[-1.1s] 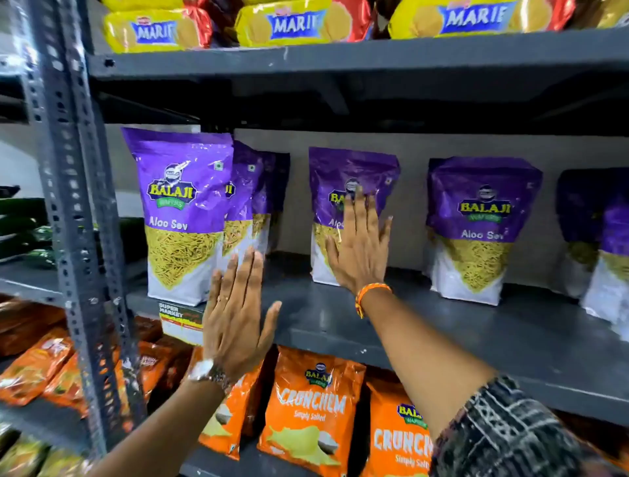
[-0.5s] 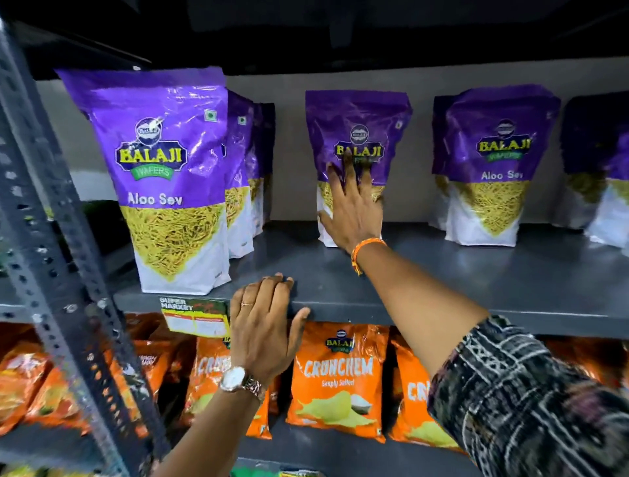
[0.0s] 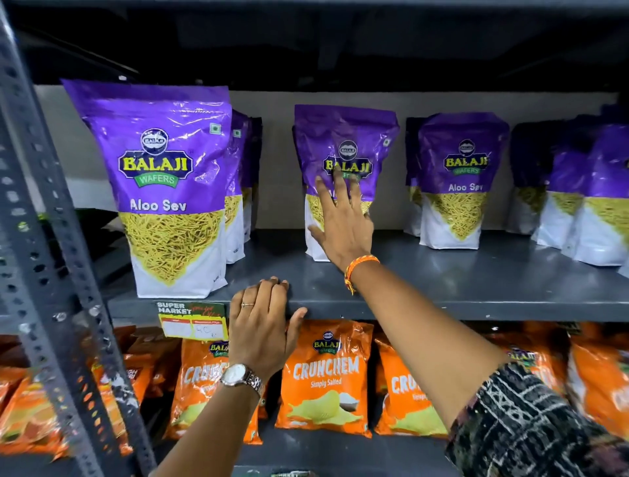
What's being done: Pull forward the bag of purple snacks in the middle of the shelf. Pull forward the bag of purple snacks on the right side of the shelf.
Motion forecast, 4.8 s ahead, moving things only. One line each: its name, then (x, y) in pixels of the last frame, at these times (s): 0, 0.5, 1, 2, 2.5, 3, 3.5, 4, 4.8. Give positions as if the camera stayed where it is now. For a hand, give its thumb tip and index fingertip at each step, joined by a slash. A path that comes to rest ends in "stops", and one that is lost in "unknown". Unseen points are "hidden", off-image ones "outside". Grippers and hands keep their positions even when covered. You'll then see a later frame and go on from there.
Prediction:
purple Balaji Aloo Sev bag: (343, 180) (358, 189) (369, 196) (353, 191) stops
purple Balaji Aloo Sev bag: (460, 180) (460, 180) (460, 180) (460, 180) (460, 180) (460, 180) (459, 179) (464, 180) (499, 186)
left hand: (299, 300)/(278, 290) (294, 302)/(279, 293) (294, 305)/(278, 295) (295, 304)/(278, 297) (344, 301)/(327, 272) (449, 302)/(432, 264) (446, 301)/(421, 286) (449, 304)/(425, 288) (447, 304)/(424, 292)
right hand: (312, 229)/(325, 177) (318, 251)/(332, 187) (319, 271)/(339, 202) (305, 254)/(332, 196) (458, 188)/(470, 156) (462, 202)/(475, 169) (428, 213)/(448, 174) (441, 221)/(452, 176) (480, 224)/(495, 181)

